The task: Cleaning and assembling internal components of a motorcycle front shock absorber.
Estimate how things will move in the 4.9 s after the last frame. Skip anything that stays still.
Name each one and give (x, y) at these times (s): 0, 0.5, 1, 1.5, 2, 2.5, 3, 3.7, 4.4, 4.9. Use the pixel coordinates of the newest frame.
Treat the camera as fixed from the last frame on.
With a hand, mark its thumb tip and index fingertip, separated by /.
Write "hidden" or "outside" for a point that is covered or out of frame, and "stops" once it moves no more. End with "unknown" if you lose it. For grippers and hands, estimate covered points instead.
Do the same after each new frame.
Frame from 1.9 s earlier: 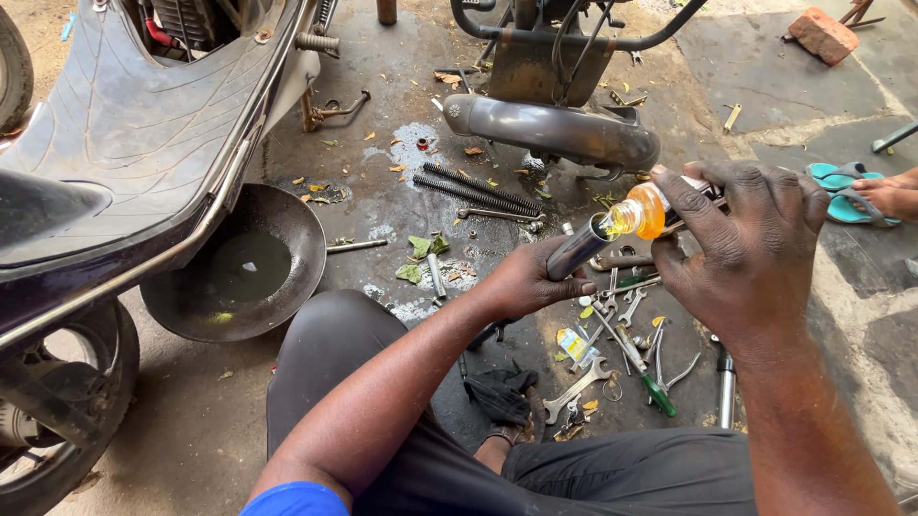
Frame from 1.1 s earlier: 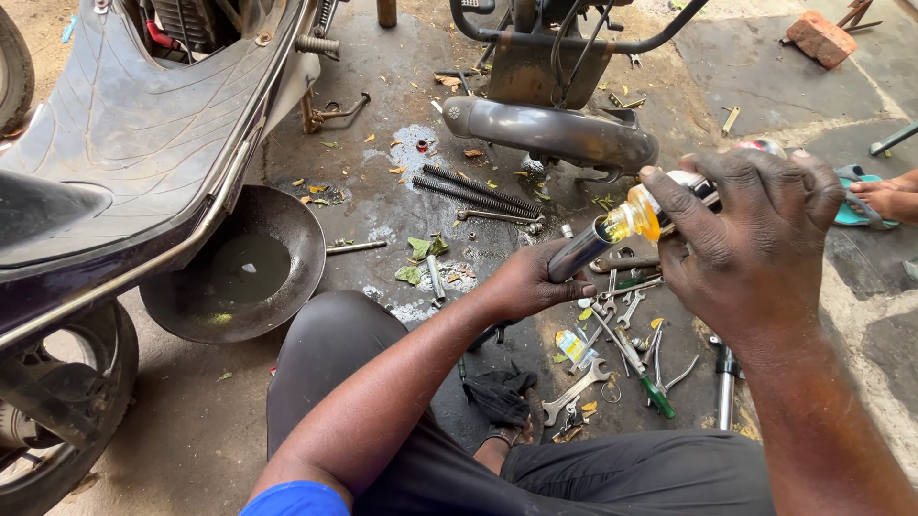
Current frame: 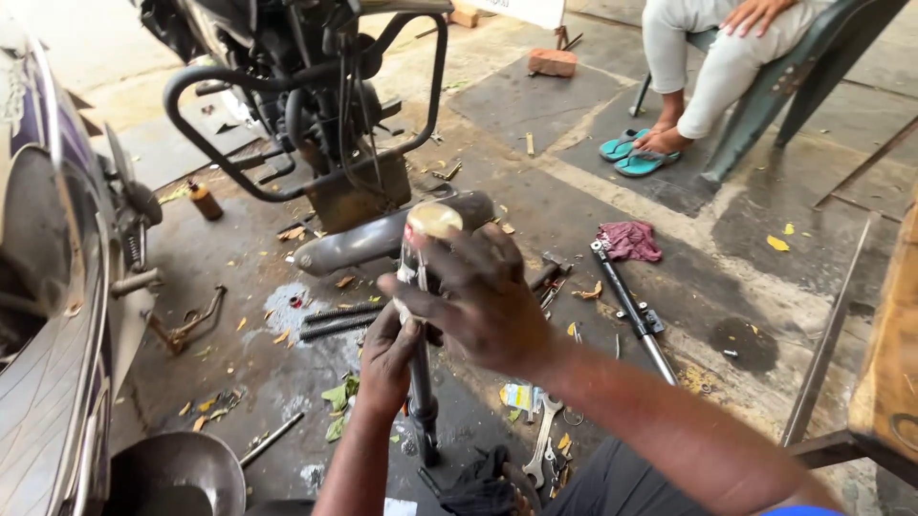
chrome and black fork tube: (419, 376) (422, 374) (424, 340) (421, 346) (420, 340) (434, 336) (447, 337) (429, 347) (407, 361) (436, 339)
small fork oil bottle: (425, 261) (430, 263) (417, 260) (412, 256) (439, 260) (504, 334) (332, 364) (269, 428) stops
left hand: (415, 324)/(430, 306) (424, 331)/(428, 308) (460, 338)/(450, 313) (459, 339)/(447, 315) (458, 335)/(447, 308) (468, 336)/(454, 306) (484, 340)/(476, 319) (441, 370)/(417, 330) (434, 387)/(415, 363) (456, 394)/(438, 358)
right hand: (421, 302)/(391, 284) (401, 300)/(463, 193) (404, 295)/(451, 202) (413, 289)/(457, 198) (436, 255)/(489, 199) (508, 303)/(497, 314) (400, 346)/(397, 340) (411, 344)/(416, 343) (384, 352)/(399, 364) (418, 295)/(433, 301)

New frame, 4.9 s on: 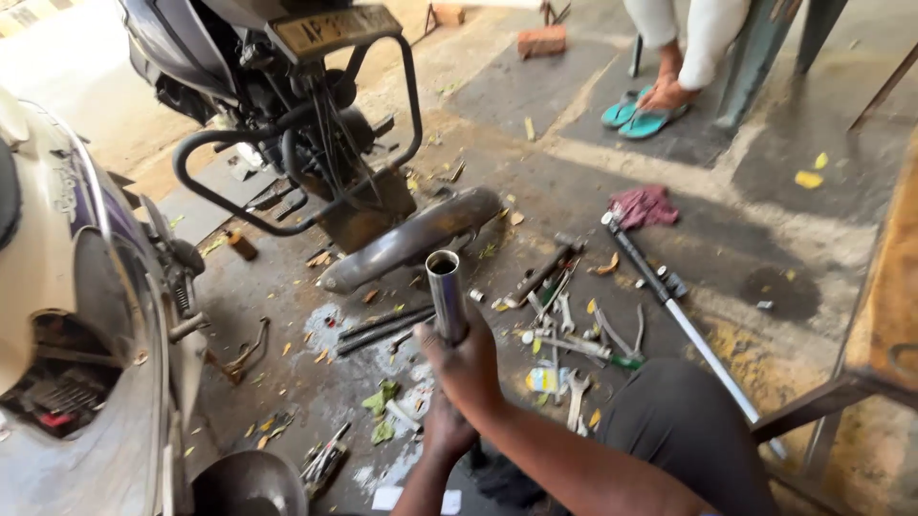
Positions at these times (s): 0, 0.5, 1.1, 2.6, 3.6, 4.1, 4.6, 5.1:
chrome and black fork tube: (458, 358) (452, 371) (444, 361) (477, 361) (481, 385) (483, 386) (375, 387) (379, 396)
left hand: (495, 403)/(473, 371) (482, 402)/(467, 391) (483, 410)/(465, 387) (502, 420)/(491, 383) (503, 420)/(482, 396) (510, 436)/(488, 407) (382, 364)/(379, 360) (387, 385)/(383, 411)
right hand: (417, 328)/(434, 331) (413, 344)/(438, 351) (414, 357)/(433, 370) (440, 326)/(460, 337) (450, 381)/(463, 380) (456, 377)/(458, 346) (730, 376)/(739, 382) (525, 299)/(529, 293)

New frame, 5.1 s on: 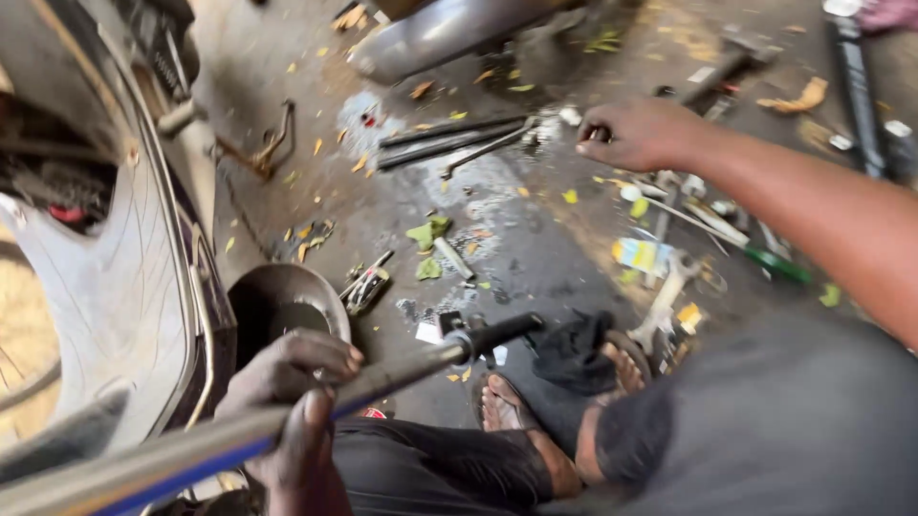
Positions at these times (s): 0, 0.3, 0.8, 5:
chrome and black fork tube: (323, 401) (319, 367) (196, 424) (438, 461)
long black coil spring: (452, 129) (452, 129) (465, 151) hidden
left hand: (330, 402)/(334, 407) (258, 413)/(270, 416) (253, 379)/(281, 398) (478, 449)/(454, 446)
right hand: (582, 155)/(588, 140) (519, 134)/(521, 122) (520, 138)/(522, 117) unknown

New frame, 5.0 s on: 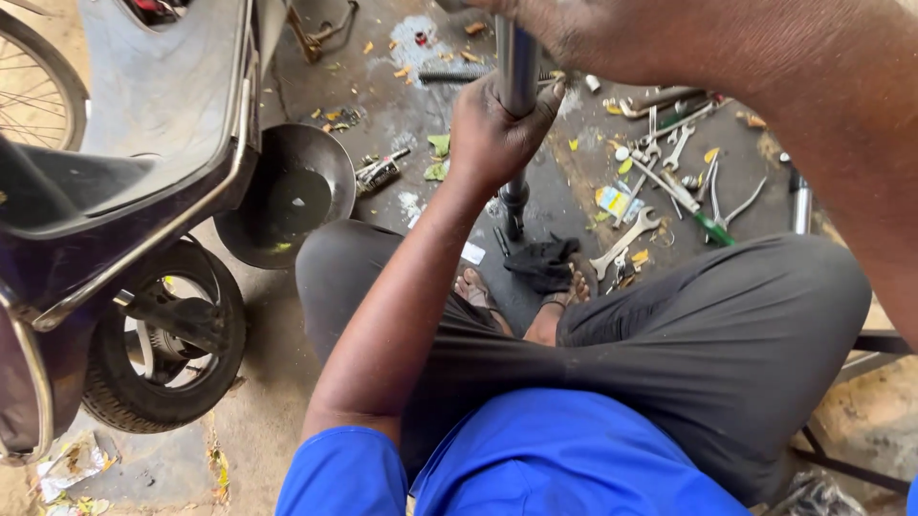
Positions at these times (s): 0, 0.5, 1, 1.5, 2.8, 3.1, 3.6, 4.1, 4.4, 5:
chrome and black fork tube: (515, 115) (521, 129) (506, 118) (499, 126) (499, 109) (502, 109) (510, 127) (513, 123) (508, 130) (507, 107)
black cloth rag: (542, 262) (542, 262) (542, 262) (542, 262) (600, 166) (605, 110) (617, 142) (583, 88) (569, 115) (607, 99)
cream plastic spacer tube: (680, 192) (680, 192) (680, 192) hidden (607, 137) (612, 112) (614, 128) (610, 105) (608, 91) (604, 64)
left hand: (559, 91)/(528, 111) (565, 98)/(542, 107) (551, 90)/(525, 112) (553, 115)/(537, 120) (552, 111)/(541, 86) (561, 118)/(552, 73) (573, 140)/(567, 107) (545, 133)/(542, 119) (562, 138)/(550, 125) (561, 116)/(552, 99)

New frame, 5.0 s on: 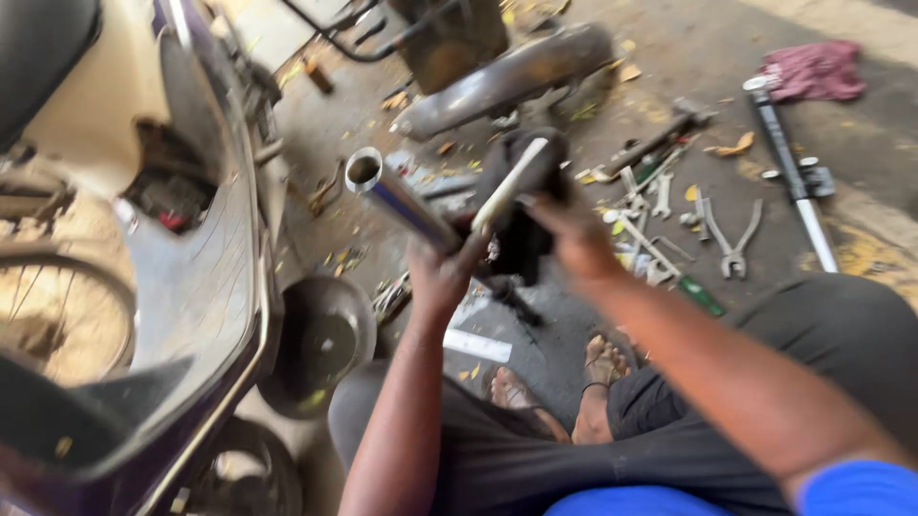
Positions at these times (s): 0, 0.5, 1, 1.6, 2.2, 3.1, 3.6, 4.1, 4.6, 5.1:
chrome and black fork tube: (442, 239) (460, 253) (449, 255) (433, 242) (455, 255) (448, 247) (443, 251) (445, 247) (466, 256) (479, 257)
black cloth rag: (524, 208) (494, 229) (511, 263) (517, 237) (519, 250) (570, 290) (548, 295) (574, 331) (571, 322) (571, 322)
cream plastic spacer tube: (511, 183) hidden hidden hidden hidden (485, 247) (486, 249) (517, 244) (528, 246) (525, 228)
left hand: (486, 234)/(477, 222) (513, 260)/(473, 205) (491, 260)/(477, 222) (477, 230)/(465, 223) (491, 245)/(483, 232) (497, 248)/(495, 230) (490, 249)/(491, 229) (483, 240)/(487, 227) (502, 242)/(505, 223) (505, 235)/(500, 255)
right hand: (548, 193)/(539, 177) (500, 211)/(501, 233) (504, 264)/(491, 249) (520, 246)/(515, 224) (520, 259)/(522, 222) (552, 262)/(541, 257) (520, 291)/(512, 268) (553, 284)/(544, 269) (547, 263)/(537, 255) (562, 215)/(557, 204)

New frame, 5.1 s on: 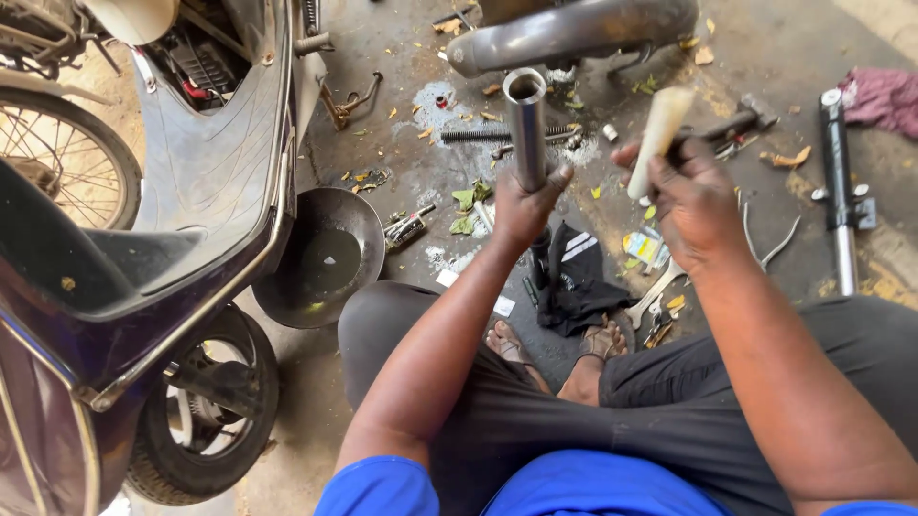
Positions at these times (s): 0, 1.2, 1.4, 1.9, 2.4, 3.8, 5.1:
chrome and black fork tube: (534, 186) (543, 194) (541, 191) (538, 174) (501, 151) (464, 133) (445, 156)
black cloth rag: (577, 282) (577, 282) (577, 282) (577, 282) (577, 282) (590, 280) (490, 180)
cream plastic spacer tube: (656, 142) (545, 67) (547, 61) (563, 63) hidden hidden hidden
left hand: (570, 168)/(556, 189) (578, 178)/(557, 198) (574, 166)/(553, 191) (580, 148)/(560, 170) (552, 165)/(541, 165) (505, 141)/(495, 158) (480, 139)/(479, 127)
right hand: (651, 154)/(645, 143) (537, 252)/(539, 215) (518, 235)/(521, 211) (498, 250)/(510, 217) (600, 236)/(598, 211) (573, 307)/(556, 297) (497, 155)/(499, 117)

